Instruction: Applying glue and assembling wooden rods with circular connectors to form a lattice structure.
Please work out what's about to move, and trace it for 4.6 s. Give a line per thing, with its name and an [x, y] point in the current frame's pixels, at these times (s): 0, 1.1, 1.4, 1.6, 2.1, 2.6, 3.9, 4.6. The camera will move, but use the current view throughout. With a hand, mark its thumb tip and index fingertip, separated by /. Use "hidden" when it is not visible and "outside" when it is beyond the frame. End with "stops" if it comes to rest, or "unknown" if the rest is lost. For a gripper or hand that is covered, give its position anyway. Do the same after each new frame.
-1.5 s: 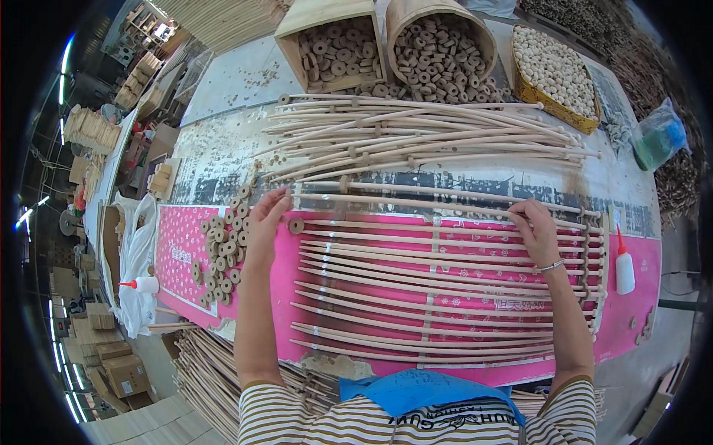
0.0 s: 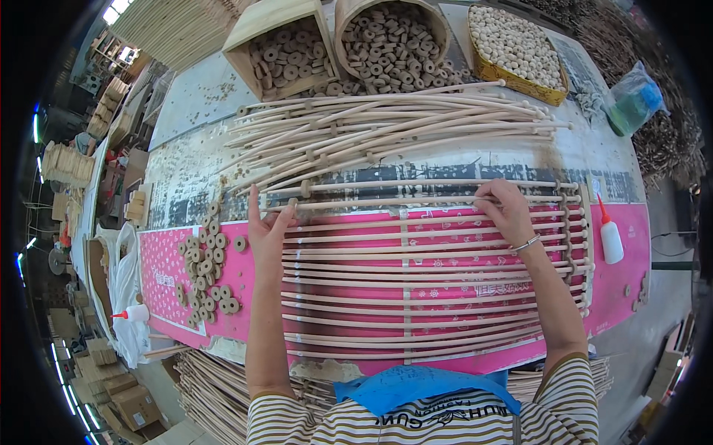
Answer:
wooden rod with ball tip: [429, 200] [441, 200] [446, 200] [444, 201] [445, 201] [446, 201] [427, 203] [428, 203]
left hand: [290, 208]/[254, 189] [299, 219]/[297, 202] [294, 218]/[292, 202] [294, 218]/[292, 201] [294, 218]/[293, 202] [296, 216]/[294, 200] [303, 197]/[301, 174] [306, 195]/[304, 179]
right hand: [478, 202]/[481, 195] [475, 202]/[481, 198] [469, 201]/[475, 198] [467, 203]/[472, 199] [474, 191]/[475, 185] [473, 186]/[471, 183] [485, 187]/[482, 181] [486, 188]/[482, 181]

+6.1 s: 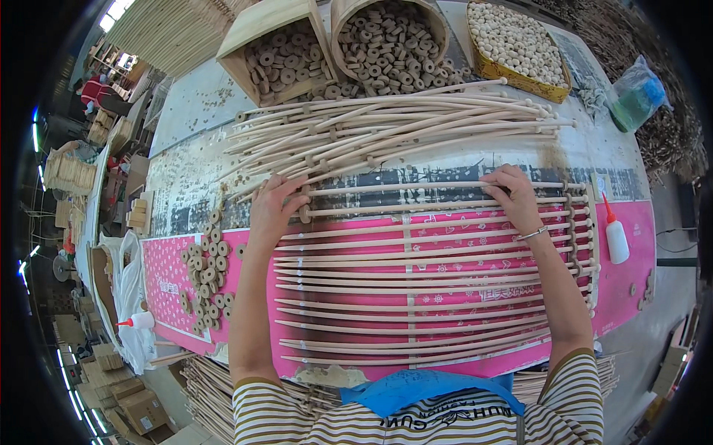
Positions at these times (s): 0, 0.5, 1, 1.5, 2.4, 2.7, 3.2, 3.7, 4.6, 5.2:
brown ring connector: hidden [267, 243] [265, 233] [262, 232] [283, 236] [288, 233] [292, 230] [305, 234] stops
left hand: [303, 200]/[301, 181] [265, 242]/[258, 227] [267, 240]/[263, 227] [262, 236]/[264, 225] [281, 236]/[247, 213] [279, 236]/[247, 212] [283, 237]/[264, 212] [301, 243]/[298, 225] stops
right hand: [489, 189]/[486, 180] [496, 201]/[494, 188] [476, 220]/[474, 210] [474, 221]/[475, 215] [473, 225]/[475, 217] [463, 221]/[465, 214] stops

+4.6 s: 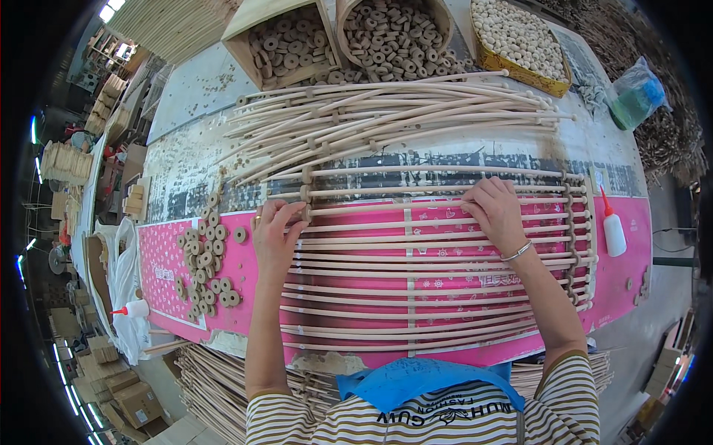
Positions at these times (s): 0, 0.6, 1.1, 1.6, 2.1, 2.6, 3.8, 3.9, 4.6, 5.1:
wooden rod with ball tip: [429, 168] [429, 168] [429, 168] [429, 168] [429, 168] [429, 168] [429, 168] [429, 168] [428, 171] [134, 177]
wooden rod with ball tip: [429, 189] [429, 189] [429, 189] [441, 187] [377, 170] [158, 212] [156, 206] [151, 210] [145, 213] [139, 216]
wooden rod with ball tip: [429, 205] [429, 205] [446, 203] [467, 203] [360, 209] [146, 227] [157, 207] [154, 211] [149, 213] [144, 215]
brown ring connector: [305, 194] [305, 194] [305, 194] [313, 194] [198, 260] [151, 341] hidden hidden hidden hidden
brown ring connector: [306, 214] [305, 214] [306, 215] [311, 214] [209, 276] [163, 344] hidden hidden hidden hidden
left hand: [303, 225]/[300, 206] [302, 226]/[299, 206] [374, 217]/[375, 197] [392, 213]/[394, 202] [302, 236]/[296, 226] [157, 264]/[152, 263] [159, 241]/[155, 234] [154, 236]/[148, 227] [383, 179]/[402, 163] [155, 236]/[148, 219]
right hand: [464, 206]/[468, 202] [463, 207]/[465, 201] [486, 219]/[486, 212] [499, 247]/[500, 236] [504, 252]/[501, 247] [436, 259]/[433, 256] [428, 254]/[425, 248] [426, 256]/[424, 248] [442, 313]/[438, 307] [414, 297]/[408, 293]

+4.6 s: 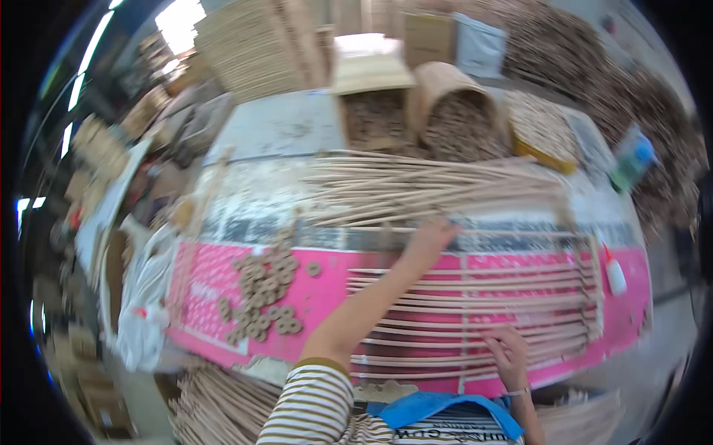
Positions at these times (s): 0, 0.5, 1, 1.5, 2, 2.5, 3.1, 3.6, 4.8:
wooden rod with ball tip: [479, 231] [214, 183] [203, 226] [226, 226] stops
wooden rod with ball tip: [477, 271] [477, 271] [477, 271] [477, 271] [478, 270] [478, 263] [471, 255] [468, 255] [475, 254]
brown ring connector: [313, 269] [313, 269] [313, 269] [313, 269] [325, 260] [342, 250] [366, 244] [365, 245] [384, 246]
left hand: [441, 238]/[458, 226] [207, 249]/[206, 230] [196, 261]/[196, 247] [259, 255]/[256, 236] [325, 270]/[322, 252] [333, 253]/[337, 248] [354, 246]/[358, 246] [348, 252]/[351, 253] [368, 257]/[365, 235]
right hand: [489, 341]/[486, 336] [467, 329]/[462, 325] [468, 332]/[463, 327] [503, 290]/[500, 282] [502, 272]/[502, 266] [504, 265]/[504, 260] [495, 258]/[498, 253] [491, 257]/[493, 254] [501, 255]/[504, 250]

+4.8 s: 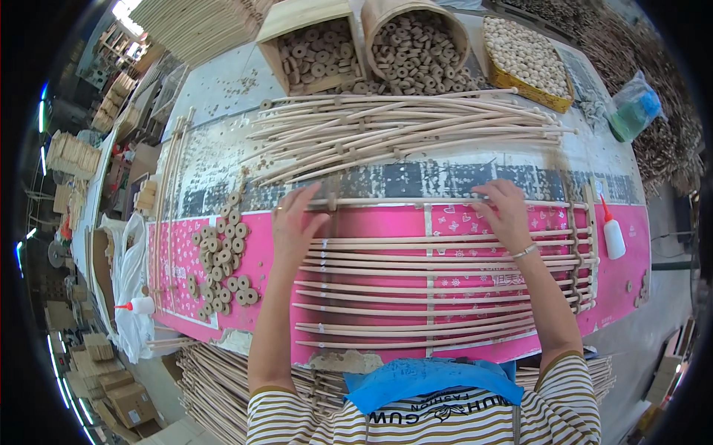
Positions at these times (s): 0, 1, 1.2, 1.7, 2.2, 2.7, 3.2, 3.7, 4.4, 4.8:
wooden rod with ball tip: [448, 239] [448, 233] [447, 231] [447, 225] [445, 224] [451, 217] [456, 215] [446, 217] [446, 213] [452, 212]
brown ring connector: hidden [240, 232] [242, 230] [287, 222] [309, 220] [318, 213] [315, 216] [319, 219] stops
left hand: [318, 215]/[312, 191] [241, 240]/[237, 225] [247, 234]/[241, 223] [279, 224]/[285, 216] [304, 220]/[274, 199] [312, 217]/[277, 194] [310, 219]/[284, 193] [317, 231]/[314, 207] [326, 228]/[323, 207] [318, 230]/[316, 208]
right hand: [476, 205]/[480, 199] [472, 233]/[474, 231] [474, 231]/[475, 229] [475, 226]/[475, 222] [469, 231]/[471, 220] [470, 220]/[471, 215] [462, 218]/[465, 213] [461, 219]/[465, 215] [463, 216]/[468, 211] [456, 216]/[463, 211]

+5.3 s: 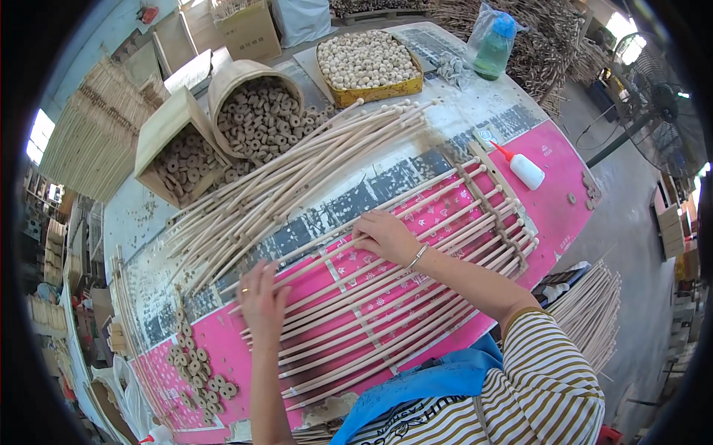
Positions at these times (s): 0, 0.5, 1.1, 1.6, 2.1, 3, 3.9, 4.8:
wooden rod with ball tip: [343, 227] [349, 226] [330, 242] [119, 319] [130, 329] [138, 333] [133, 344] [133, 344]
wooden rod with ball tip: [350, 245] [358, 244] [322, 259] [117, 331] [131, 330] [141, 328] [137, 343] [137, 343]
wooden rod with ball tip: [359, 273] [359, 273] [359, 273] [359, 273] [359, 273] [359, 273] [359, 273] [348, 259]
brown ring connector: [244, 282] [245, 283] [227, 305] [175, 438] [177, 408] hidden hidden hidden
brown ring connector: [250, 302] [248, 307] [234, 311] [179, 441] [181, 411] hidden hidden hidden
brown ring connector: hidden hidden hidden hidden hidden [184, 321] [184, 321] [220, 317]
left hand: [285, 288]/[272, 264] [314, 274]/[307, 254] [293, 275]/[298, 265] [153, 383]/[141, 368] [150, 366]/[139, 352] [163, 361]/[143, 350] [185, 342]/[172, 326] [215, 319]/[217, 309]
right hand: [356, 246]/[358, 237] [355, 249]/[352, 243] [349, 247]/[344, 240] [291, 312]/[279, 312] [316, 307]/[308, 304] [317, 293]/[310, 291] [363, 265]/[355, 257] [373, 253]/[369, 247]

